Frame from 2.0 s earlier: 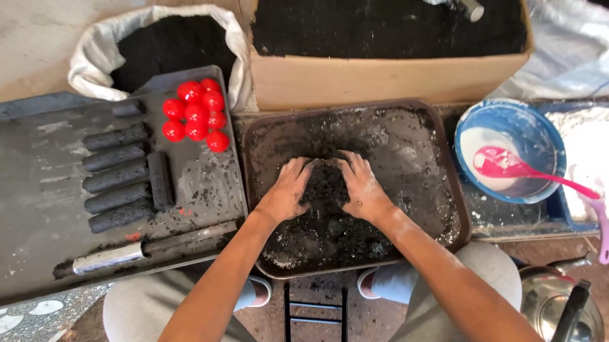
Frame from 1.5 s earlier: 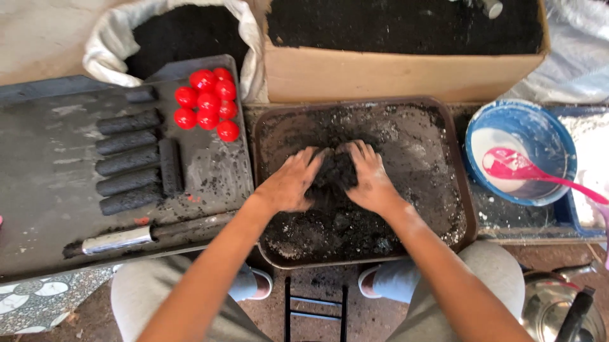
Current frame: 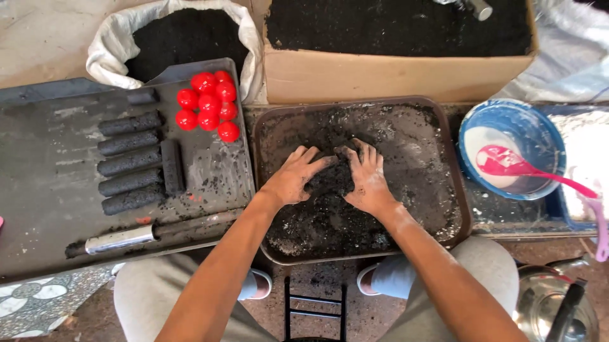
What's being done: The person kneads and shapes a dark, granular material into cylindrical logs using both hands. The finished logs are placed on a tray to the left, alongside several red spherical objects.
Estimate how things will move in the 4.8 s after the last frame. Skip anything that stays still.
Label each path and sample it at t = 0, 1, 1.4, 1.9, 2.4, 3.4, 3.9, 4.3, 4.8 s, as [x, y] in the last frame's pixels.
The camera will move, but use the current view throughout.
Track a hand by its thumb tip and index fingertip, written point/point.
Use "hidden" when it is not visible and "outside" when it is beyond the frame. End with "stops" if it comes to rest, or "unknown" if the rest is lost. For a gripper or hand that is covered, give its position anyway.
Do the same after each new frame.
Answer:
black charcoal mixture: [330, 188] [332, 171] [332, 168] [339, 183] [340, 193] [328, 174] [332, 172] [323, 163] [338, 159]
left hand: [306, 197]/[329, 162] [329, 168]/[315, 138] [320, 142]/[319, 134] [311, 215]/[328, 160] [307, 223]/[331, 179] [320, 156]/[325, 132] [309, 166]/[315, 139] [304, 140]/[310, 133] [311, 137]/[297, 114]
right hand: [350, 197]/[348, 153] [339, 176]/[337, 143] [335, 157]/[337, 143] [346, 203]/[344, 153] [360, 232]/[361, 189] [331, 166]/[334, 149] [295, 219]/[298, 191] [304, 187]/[307, 156] [357, 144]/[388, 128]

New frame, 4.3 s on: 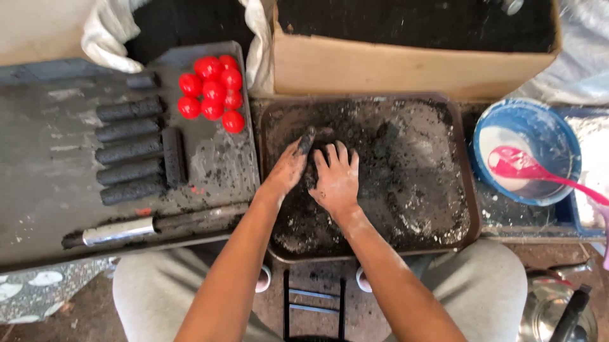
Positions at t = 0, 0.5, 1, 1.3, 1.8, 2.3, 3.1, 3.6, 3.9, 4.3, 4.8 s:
black charcoal mixture: [333, 161] [351, 159] [343, 158] [347, 159] [351, 180] [344, 173] [344, 172] [346, 184] [339, 187] [332, 190] [331, 189]
left hand: [316, 137]/[322, 130] [324, 134]/[309, 109] [339, 143]/[339, 136] [342, 139]/[339, 144] [329, 196]/[330, 149] [334, 194]/[339, 146] [336, 179]/[337, 161] [322, 215]/[337, 163] [315, 216]/[332, 174] [308, 213]/[334, 168] [287, 222]/[322, 169]
right hand: [312, 185]/[317, 153] [374, 145]/[405, 129] [359, 157]/[362, 129] [353, 138]/[356, 137] [353, 177]/[362, 154] [340, 180]/[351, 145] [354, 148]/[362, 134] [357, 183]/[361, 150] [344, 215]/[353, 163] [357, 202]/[350, 153] [352, 202]/[354, 154]

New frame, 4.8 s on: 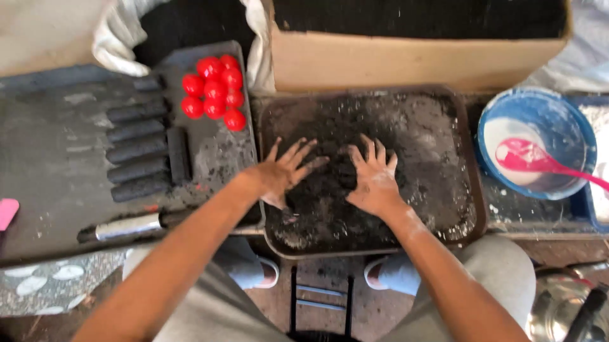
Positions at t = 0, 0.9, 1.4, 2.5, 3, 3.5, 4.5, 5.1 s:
black charcoal mixture: [328, 181] [326, 187] [334, 170] [339, 155] [340, 159] [335, 155] [336, 171] [343, 157]
left hand: [286, 214]/[319, 162] [272, 221]/[314, 171] [311, 193]/[326, 144] [334, 133]/[329, 116] [338, 153]/[330, 134] [325, 130]/[325, 126] [325, 185]/[326, 144] [334, 162]/[326, 154]
right hand: [350, 193]/[350, 145] [331, 243]/[340, 168] [353, 193]/[348, 158] [346, 121]/[341, 118] [342, 164]/[344, 133] [332, 143]/[337, 145] [348, 182]/[345, 143] [342, 145]/[354, 126]

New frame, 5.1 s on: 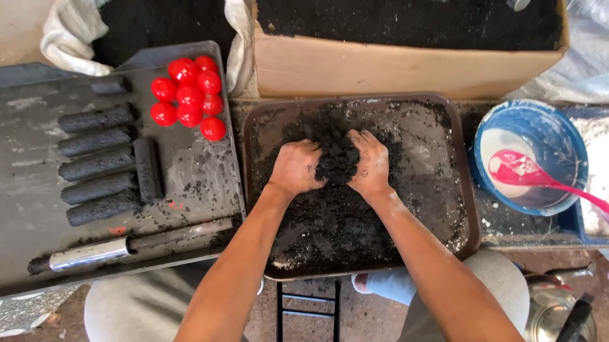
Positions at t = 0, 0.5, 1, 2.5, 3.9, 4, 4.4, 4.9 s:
black charcoal mixture: [335, 171] [335, 184] [346, 183] [329, 183] [332, 195] [334, 192] [341, 183] [348, 180]
left hand: [325, 175]/[316, 166] [315, 182]/[324, 149] [315, 176]/[303, 133] [361, 205]/[338, 167] [305, 198]/[261, 174] [306, 186]/[265, 158] [330, 158]/[319, 135] [294, 139]/[270, 111]
right hand: [334, 160]/[348, 139] [357, 178]/[348, 136] [392, 187]/[395, 144] [319, 153]/[310, 122] [351, 160]/[361, 139] [356, 162]/[367, 138] [349, 158]/[354, 144] [420, 130]/[443, 110]

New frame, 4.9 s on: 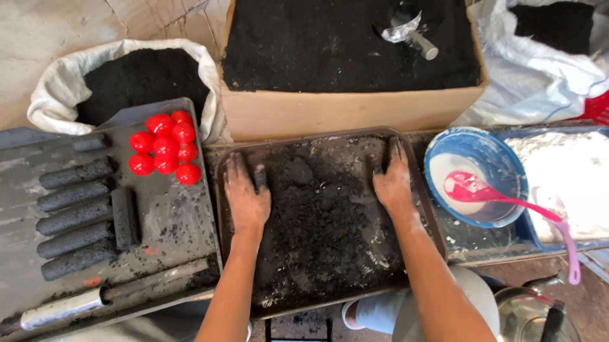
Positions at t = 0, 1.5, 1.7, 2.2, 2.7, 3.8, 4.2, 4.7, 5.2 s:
black charcoal mixture: [316, 211] [305, 214] [304, 215] [304, 209] [305, 223] [297, 210] [305, 207] [295, 227] [296, 213]
left hand: [262, 177]/[239, 154] [305, 192]/[291, 177] [300, 187]/[291, 169] [297, 188]/[290, 166] [315, 240]/[299, 181] [290, 187]/[285, 172] [289, 196]/[278, 173] [300, 235]/[267, 181] [296, 240]/[281, 181]
right hand: [375, 160]/[393, 141] [311, 204]/[305, 182] [310, 192]/[307, 181] [308, 197]/[304, 174] [293, 248]/[302, 181] [294, 196]/[298, 184] [303, 235]/[306, 215] [305, 288]/[318, 215] [309, 212]/[292, 180]

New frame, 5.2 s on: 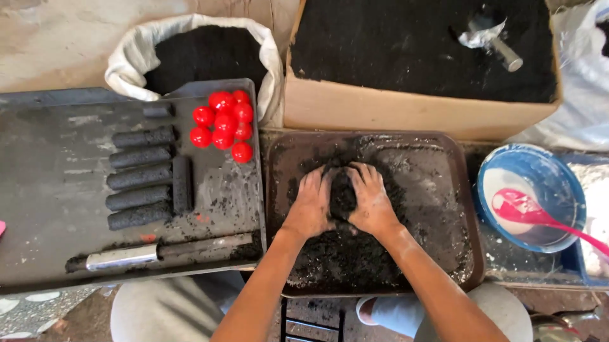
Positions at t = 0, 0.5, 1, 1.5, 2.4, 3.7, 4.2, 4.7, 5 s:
black charcoal mixture: [342, 204] [345, 202] [363, 220] [351, 208] [349, 196] [350, 201] [350, 206] [353, 219] [345, 201]
left hand: [337, 230]/[332, 172] [331, 205]/[339, 176] [324, 252]/[353, 182] [331, 207]/[347, 168] [330, 209]/[345, 168] [337, 204]/[342, 173] [326, 221]/[342, 175] [327, 261]/[327, 189] [347, 228]/[333, 162]
right hand: [355, 205]/[343, 173] [356, 189]/[354, 169] [371, 269]/[380, 188] [362, 219]/[357, 172] [370, 210]/[360, 165] [368, 164]/[361, 163] [355, 194]/[365, 175] [388, 249]/[370, 194] [335, 223]/[337, 162]

